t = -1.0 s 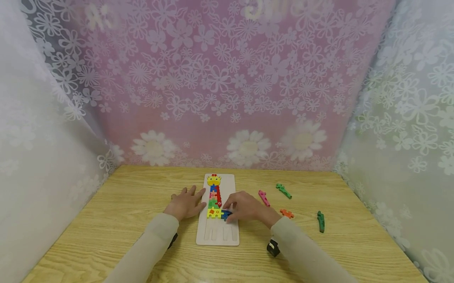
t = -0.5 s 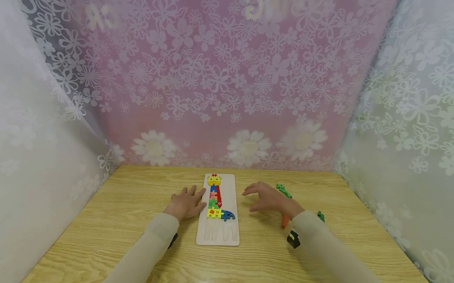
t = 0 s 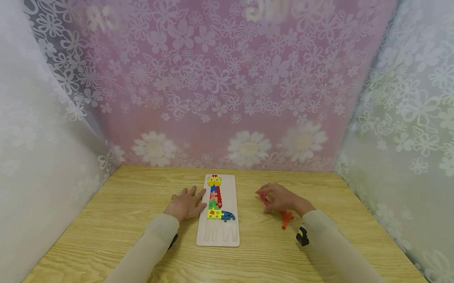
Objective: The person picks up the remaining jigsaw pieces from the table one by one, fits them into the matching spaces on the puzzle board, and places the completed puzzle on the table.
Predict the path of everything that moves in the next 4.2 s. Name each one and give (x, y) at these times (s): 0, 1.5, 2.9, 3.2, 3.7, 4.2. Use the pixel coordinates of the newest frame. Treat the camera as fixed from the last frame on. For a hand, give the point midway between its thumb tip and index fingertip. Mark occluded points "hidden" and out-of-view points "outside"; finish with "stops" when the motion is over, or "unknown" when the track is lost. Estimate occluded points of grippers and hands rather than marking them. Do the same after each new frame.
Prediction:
pink giraffe leg puzzle piece: (265, 199) (261, 203) (237, 204) (234, 207) (226, 211) (221, 216)
right hand: (263, 201) (261, 205) (238, 206) (234, 208) (226, 213) (220, 218)

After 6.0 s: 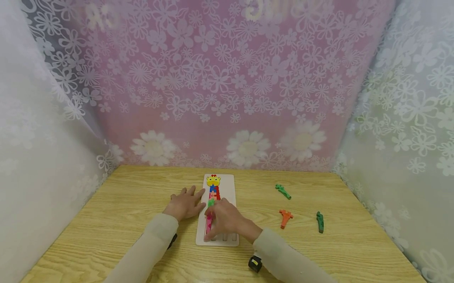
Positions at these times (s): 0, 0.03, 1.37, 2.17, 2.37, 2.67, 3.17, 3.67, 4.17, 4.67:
right hand: (209, 228) (209, 228) (209, 229) (209, 229) (209, 229) (209, 228) (221, 216) (239, 205) (264, 193) (283, 195)

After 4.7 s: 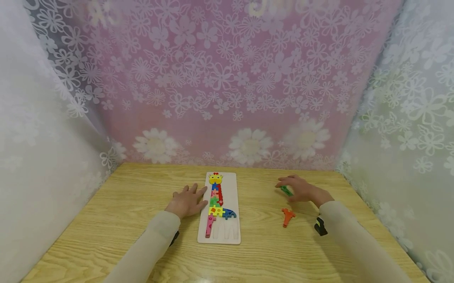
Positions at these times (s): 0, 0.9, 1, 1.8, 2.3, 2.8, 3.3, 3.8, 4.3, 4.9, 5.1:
light green giraffe leg puzzle piece: (286, 190) (287, 191) (288, 191) (285, 193) (279, 192) (269, 191) (263, 192) (256, 197) (247, 199) (238, 203) (235, 206)
right hand: (285, 194) (290, 195) (290, 195) (286, 194) (280, 192) (270, 191) (264, 193) (257, 197) (248, 199) (239, 204) (236, 207)

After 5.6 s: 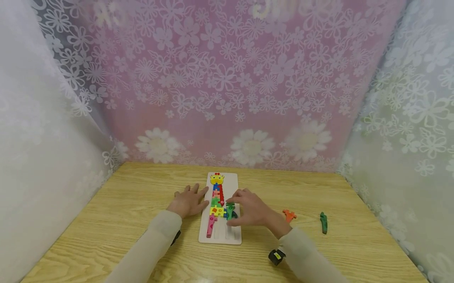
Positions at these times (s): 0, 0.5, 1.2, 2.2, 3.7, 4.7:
light green giraffe leg puzzle piece: (230, 212) (225, 216) (222, 218) (218, 224) stops
right hand: (231, 212) (225, 216) (222, 220) (219, 226) (219, 227) (240, 218)

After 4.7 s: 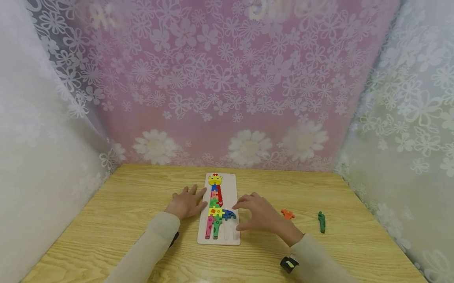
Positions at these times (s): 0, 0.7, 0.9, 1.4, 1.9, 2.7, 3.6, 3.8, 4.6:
orange giraffe leg puzzle piece: (287, 215) (287, 215) (287, 215) (287, 219) (280, 217) (257, 212) (236, 218) (233, 221) (229, 225)
right hand: (239, 219) (278, 219) (282, 221) (286, 225) (280, 222) (257, 214) (235, 220) (232, 223) (228, 227)

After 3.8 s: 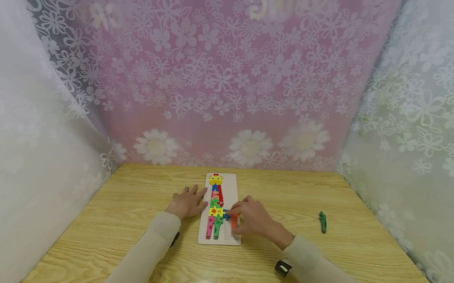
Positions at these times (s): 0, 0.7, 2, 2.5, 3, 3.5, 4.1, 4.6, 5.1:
right hand: (233, 223) (228, 228) (228, 229) (228, 229) (228, 229) (244, 221) (267, 217) (281, 217) (301, 221)

